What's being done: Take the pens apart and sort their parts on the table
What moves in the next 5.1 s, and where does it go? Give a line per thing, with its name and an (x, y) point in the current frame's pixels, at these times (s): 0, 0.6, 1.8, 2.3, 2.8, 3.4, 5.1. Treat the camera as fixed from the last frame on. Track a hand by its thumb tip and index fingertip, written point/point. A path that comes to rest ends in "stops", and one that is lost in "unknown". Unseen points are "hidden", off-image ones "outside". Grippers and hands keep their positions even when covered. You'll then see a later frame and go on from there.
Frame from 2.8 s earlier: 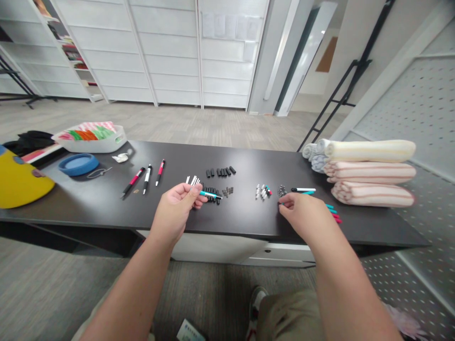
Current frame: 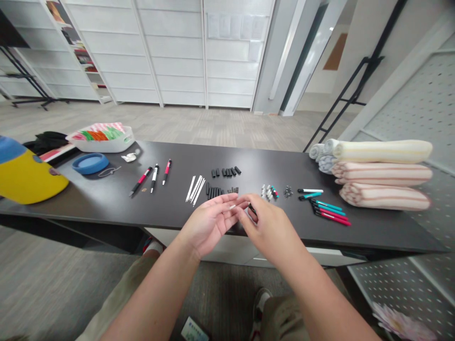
teal pen barrel: (251, 212) (254, 214) (284, 200) (289, 197) (259, 215) hidden (324, 207)
left hand: (234, 207)/(237, 197) (240, 212)/(237, 198) (233, 202)/(234, 198) (235, 198)/(233, 200) (243, 205)/(244, 203) (242, 203)/(242, 204) (243, 203)/(242, 207)
right hand: (242, 210)/(240, 206) (240, 212)/(239, 215) (273, 202)/(274, 200) (274, 199)/(276, 199) (244, 208)/(238, 209) (268, 201)/(268, 202) (318, 210)/(323, 207)

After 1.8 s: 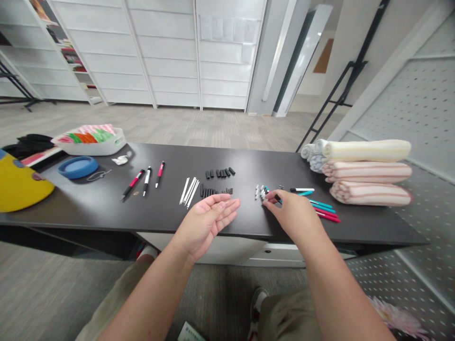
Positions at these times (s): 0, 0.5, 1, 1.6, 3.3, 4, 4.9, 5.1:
teal pen barrel: (277, 200) (282, 197) (252, 215) hidden (317, 206) (312, 217) (322, 223) (322, 223)
left hand: (227, 204)/(228, 200) (229, 199)/(227, 202) (237, 207)/(238, 204) (236, 205)/(236, 205) (236, 204)/(236, 208) (248, 224)/(252, 227) (266, 294)/(266, 281) (190, 188)/(194, 191)
right hand: (267, 202)/(268, 200) (268, 199)/(270, 199) (238, 210)/(232, 210) (262, 201)/(262, 202) (310, 209)/(314, 205) (311, 218)/(306, 218) (251, 212)/(250, 215) (230, 218)/(229, 221)

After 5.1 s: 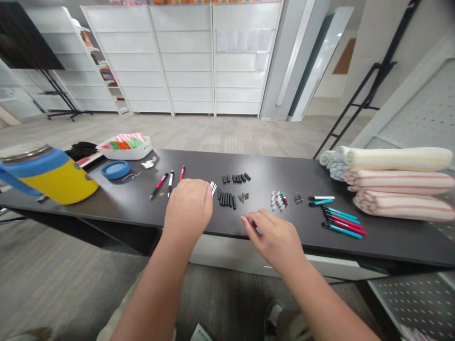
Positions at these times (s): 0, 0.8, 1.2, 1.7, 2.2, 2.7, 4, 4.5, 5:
red pen: (182, 173) (185, 172) (215, 220) (224, 241) (216, 211) (230, 222) (230, 222) (234, 228) (232, 223)
black pen grip: (181, 182) (178, 177) (208, 212) (219, 213) (220, 207) (233, 221) (234, 220) (237, 227) (239, 221)
left hand: (211, 190)/(214, 193) (178, 181)/(176, 180) (204, 204)/(205, 204) (222, 213)/(233, 216) (220, 216)/(226, 217) (227, 226)/(228, 229) (227, 226)/(228, 226) (236, 230)/(232, 225) (233, 229)/(233, 222)
right hand: (248, 220)/(247, 223) (245, 211)/(245, 217) (237, 215)/(235, 198) (219, 227)/(220, 244) (241, 215)/(236, 219) (236, 221)/(233, 221) (238, 216)/(240, 225) (237, 215)/(246, 231) (243, 208)/(256, 228)

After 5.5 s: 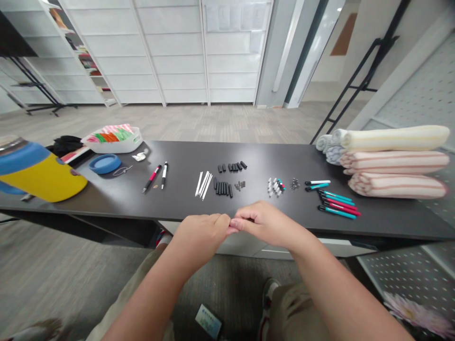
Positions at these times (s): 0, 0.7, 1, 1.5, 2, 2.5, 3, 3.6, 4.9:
red pen: (231, 225) (225, 227) (224, 225) (220, 222) (223, 210) (226, 201) (229, 203) (228, 206) (227, 207)
black pen grip: (235, 216) (235, 225) (234, 223) (227, 220) (230, 208) (233, 200) (234, 202) (233, 205) (231, 206)
silver pen tip: hidden (246, 222) (245, 221) (241, 214) (238, 207) (241, 200) hidden hidden hidden
left hand: (233, 230)/(220, 232) (227, 231)/(218, 242) (226, 229)/(218, 241) (221, 226)/(218, 235) (223, 215)/(217, 214) (225, 206)/(223, 203) (227, 207)/(222, 208) (230, 212)/(229, 202) (232, 213)/(227, 206)
right hand: (231, 223)/(236, 235) (233, 231)/(230, 230) (232, 230)/(228, 225) (235, 220)/(235, 221) (239, 209)/(234, 210) (243, 200)/(243, 210) (242, 202)/(242, 212) (241, 204)/(241, 214) (239, 206)/(235, 210)

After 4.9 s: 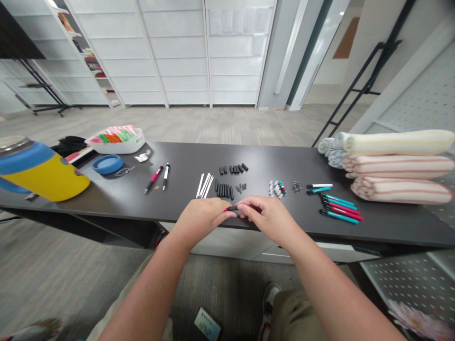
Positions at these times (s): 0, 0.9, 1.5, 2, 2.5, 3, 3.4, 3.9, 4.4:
silver pen tip: hidden (245, 206) hidden hidden (244, 205) (254, 200) (277, 197) (299, 194) (300, 190)
right hand: (240, 208)/(237, 212) (241, 209)/(239, 205) (243, 206)/(245, 217) (244, 208)/(242, 210) (243, 209)/(240, 206) (256, 201)/(250, 199) (308, 202)/(305, 204) (304, 196)/(306, 188) (305, 194)/(306, 187)

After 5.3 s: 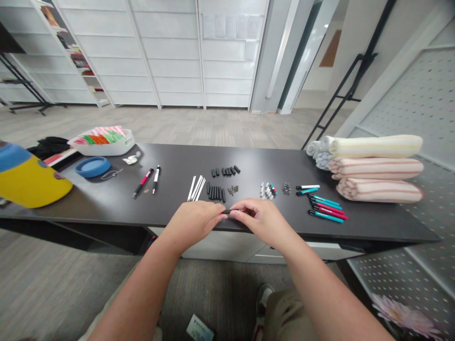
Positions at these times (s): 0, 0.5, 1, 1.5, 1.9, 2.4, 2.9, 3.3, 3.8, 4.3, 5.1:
red pen: (224, 212) (224, 213) (223, 213) (223, 213) (226, 216) (224, 216) (211, 209) (212, 207) (218, 205) (227, 203) (208, 209)
black pen grip: (229, 211) (230, 211) (229, 213) (231, 213) (233, 215) (229, 215) (233, 209) (236, 204) (235, 203) (233, 211) (183, 197)
left hand: (223, 217)/(219, 218) (223, 217)/(215, 220) (222, 218)/(215, 224) (220, 218)/(215, 223) (224, 220)/(218, 226) (223, 221)/(218, 226) (208, 213)/(205, 219) (211, 211)/(208, 215) (216, 208)/(220, 206) (231, 216)/(226, 216) (187, 204)/(185, 211)
right hand: (232, 213)/(230, 215) (231, 215)/(229, 212) (232, 216)/(228, 216) (231, 218)/(228, 214) (230, 220)/(227, 220) (232, 218)/(231, 217) (239, 210)/(238, 209) (241, 205)/(241, 204) (241, 204)/(240, 204) (236, 214)/(234, 212) (251, 204)/(251, 210)

